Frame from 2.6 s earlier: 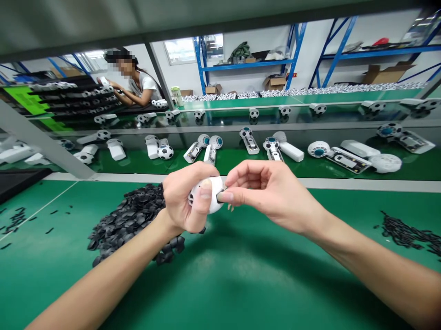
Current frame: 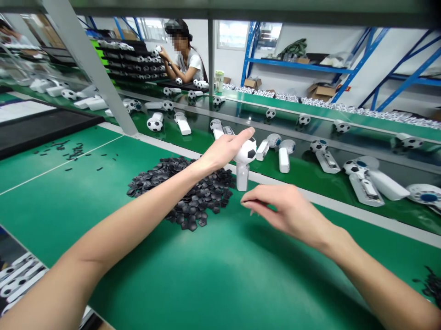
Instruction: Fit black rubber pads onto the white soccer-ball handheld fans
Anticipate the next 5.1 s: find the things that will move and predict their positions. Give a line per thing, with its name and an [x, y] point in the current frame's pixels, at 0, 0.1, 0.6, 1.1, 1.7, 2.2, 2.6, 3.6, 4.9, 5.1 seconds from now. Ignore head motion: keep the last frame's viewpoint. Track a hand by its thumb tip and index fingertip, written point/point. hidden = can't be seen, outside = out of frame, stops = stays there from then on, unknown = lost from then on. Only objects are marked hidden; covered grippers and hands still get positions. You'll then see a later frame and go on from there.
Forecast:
white soccer-ball handheld fan: [244, 159] [244, 159] [284, 141] [309, 125] [290, 122] [258, 123] [252, 118] [264, 115] [355, 152] [364, 154]
black rubber pad: [246, 202] [256, 186] [294, 163] [284, 163] [284, 163] hidden hidden hidden hidden hidden
black rubber pad: hidden hidden hidden hidden hidden hidden [218, 207] [273, 183] hidden hidden
left hand: [257, 127]/[239, 151] [254, 127]/[234, 155] [270, 150]/[265, 139] [277, 142]/[284, 149] [282, 156]/[276, 150] [273, 137]/[271, 125] [267, 125]/[255, 94] [272, 138]/[261, 140] [307, 175]/[282, 166] [313, 174]/[283, 170]
right hand: [244, 203]/[240, 207] [258, 191]/[251, 192] [288, 163]/[292, 171] [278, 163]/[286, 173] [290, 166]/[277, 166] [233, 210]/[228, 209] [219, 209]/[217, 207] [268, 189]/[263, 183] [280, 185]/[274, 180] [280, 185]/[273, 180]

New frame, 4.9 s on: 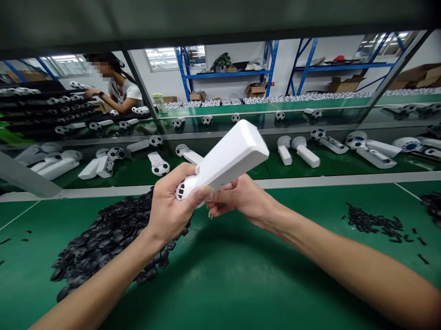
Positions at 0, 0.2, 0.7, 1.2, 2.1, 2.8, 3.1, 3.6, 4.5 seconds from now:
white soccer-ball handheld fan: [220, 165] [223, 166] [217, 156] [244, 169] stops
white soccer-ball handheld fan: [284, 149] [284, 149] [284, 149] [304, 147] [77, 175] [55, 200] [73, 213] [94, 215] [158, 214]
black rubber pad: hidden hidden hidden hidden hidden hidden [211, 235] [214, 234] [208, 184]
left hand: [214, 189]/[210, 181] [216, 187]/[210, 184] [220, 156]/[218, 168] [233, 142]/[229, 146] [107, 117]/[116, 127] [146, 129]/[143, 137] [168, 138]/[165, 147] [175, 144]/[171, 151] [207, 166]/[205, 167]
right hand: [194, 208]/[208, 196] [192, 209]/[206, 197] [244, 149]/[249, 145] [294, 136]/[296, 130] [194, 226]/[196, 228] [195, 232]/[201, 237] [214, 232]/[214, 241] [216, 233]/[214, 240] [200, 192]/[213, 188]

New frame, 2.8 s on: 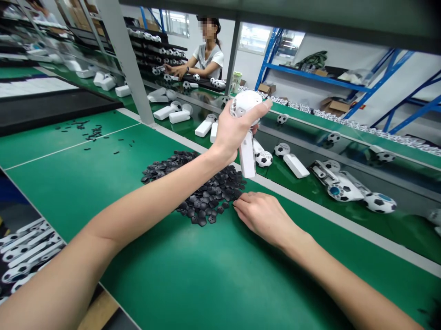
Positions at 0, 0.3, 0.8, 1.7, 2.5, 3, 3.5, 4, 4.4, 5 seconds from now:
white soccer-ball handheld fan: [247, 128] [258, 143] [260, 151] [301, 184] [303, 188] [287, 183] [275, 168] [273, 164] [279, 165] [297, 206]
black rubber pad: hidden [255, 218] [256, 220] [307, 177] [307, 182] hidden hidden hidden hidden hidden
black rubber pad: hidden hidden hidden hidden hidden hidden hidden hidden [277, 199] [290, 178]
left hand: [270, 98]/[252, 105] [282, 115]/[265, 122] [281, 124]/[266, 129] [310, 160]/[291, 159] [321, 190]/[299, 168] [304, 168]/[288, 156] [301, 165]/[290, 149] [298, 156]/[284, 150] [288, 140]/[275, 146] [293, 161]/[283, 164]
right hand: [241, 207]/[242, 214] [259, 218]/[254, 225] [259, 220]/[254, 223] [303, 181]/[304, 183] [308, 192]/[299, 190] [298, 200]/[288, 200] [241, 210]/[235, 212] [229, 206]/[227, 211] [275, 199]/[267, 197] [291, 175]/[291, 182]

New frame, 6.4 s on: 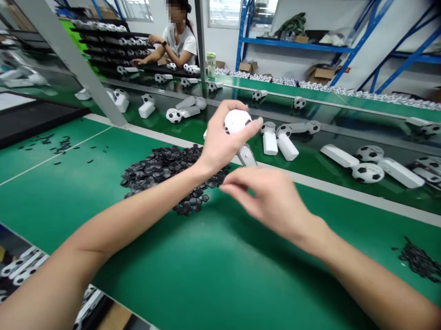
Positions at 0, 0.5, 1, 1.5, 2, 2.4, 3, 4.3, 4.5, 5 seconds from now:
white soccer-ball handheld fan: [240, 134] [239, 145] [236, 150] [245, 146] [248, 155] [250, 155] [249, 155] [251, 166] [249, 166] [257, 183]
black rubber pad: hidden [203, 203] [256, 170] [269, 149] [262, 158] [263, 159] [261, 159] [255, 169] [250, 169] [258, 188]
left hand: [264, 122]/[246, 117] [259, 128]/[250, 130] [242, 118]/[242, 135] [247, 116]/[252, 140] [253, 138]/[259, 150] [252, 131]/[262, 151] [251, 137]/[259, 154] [260, 138]/[266, 160] [259, 140]/[269, 162] [274, 157]/[273, 185]
right hand: [223, 185]/[225, 188] [207, 203]/[208, 203] [248, 180]/[246, 171] [268, 146]/[266, 151] [249, 161]/[260, 169] [252, 162]/[262, 168] [252, 166]/[259, 169] [260, 166]/[266, 161] [250, 173]/[254, 141] [251, 203]/[236, 147]

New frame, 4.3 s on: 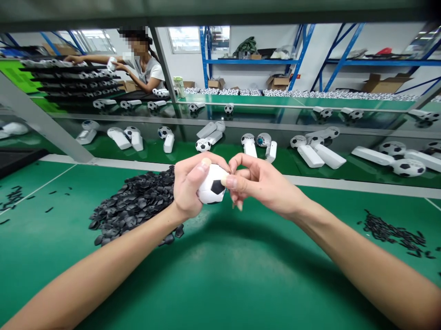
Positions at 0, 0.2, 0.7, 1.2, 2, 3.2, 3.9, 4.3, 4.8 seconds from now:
white soccer-ball handheld fan: [214, 184] [213, 184] [222, 199] [221, 199] [215, 188] hidden [389, 274] [290, 248] [174, 134]
black rubber pad: [218, 187] [216, 187] [225, 203] [222, 200] hidden hidden hidden hidden hidden
left hand: [214, 160]/[229, 175] [213, 161]/[231, 177] [228, 174]/[238, 198] [226, 173]/[237, 200] [210, 147]/[226, 173] unknown
right hand: [215, 186]/[231, 176] [212, 192]/[217, 159] [217, 220]/[202, 168] [210, 219]/[207, 173] [203, 228]/[204, 173] unknown

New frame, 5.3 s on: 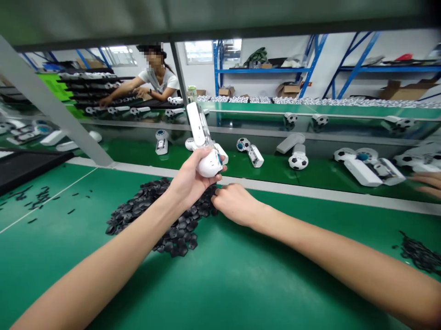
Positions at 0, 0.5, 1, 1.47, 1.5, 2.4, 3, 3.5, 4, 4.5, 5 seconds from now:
white soccer-ball handheld fan: [205, 145] [220, 151] [238, 156] [237, 150] [236, 150] [207, 125] [206, 137] [224, 144] [234, 149] [241, 154] [269, 166]
black rubber pad: hidden [253, 188] [256, 176] [255, 178] [254, 179] hidden hidden hidden hidden hidden hidden
left hand: [212, 149]/[217, 151] [225, 150]/[235, 152] [243, 158]/[248, 161] [270, 181]/[248, 171] [269, 185]/[247, 172] [242, 152]/[226, 141] [211, 128]/[222, 148] [225, 152]/[233, 158] [237, 170]/[235, 171] [242, 174]/[236, 176] [268, 184]/[245, 185]
right hand: [221, 202]/[220, 209] [254, 187]/[247, 190] [255, 174]/[260, 182] [255, 182]/[255, 186] [257, 183]/[255, 187] [223, 212]/[223, 212] [210, 208]/[211, 212] [246, 179]/[247, 181] [238, 184]/[248, 189] [239, 186]/[251, 190] [245, 205]/[258, 190]

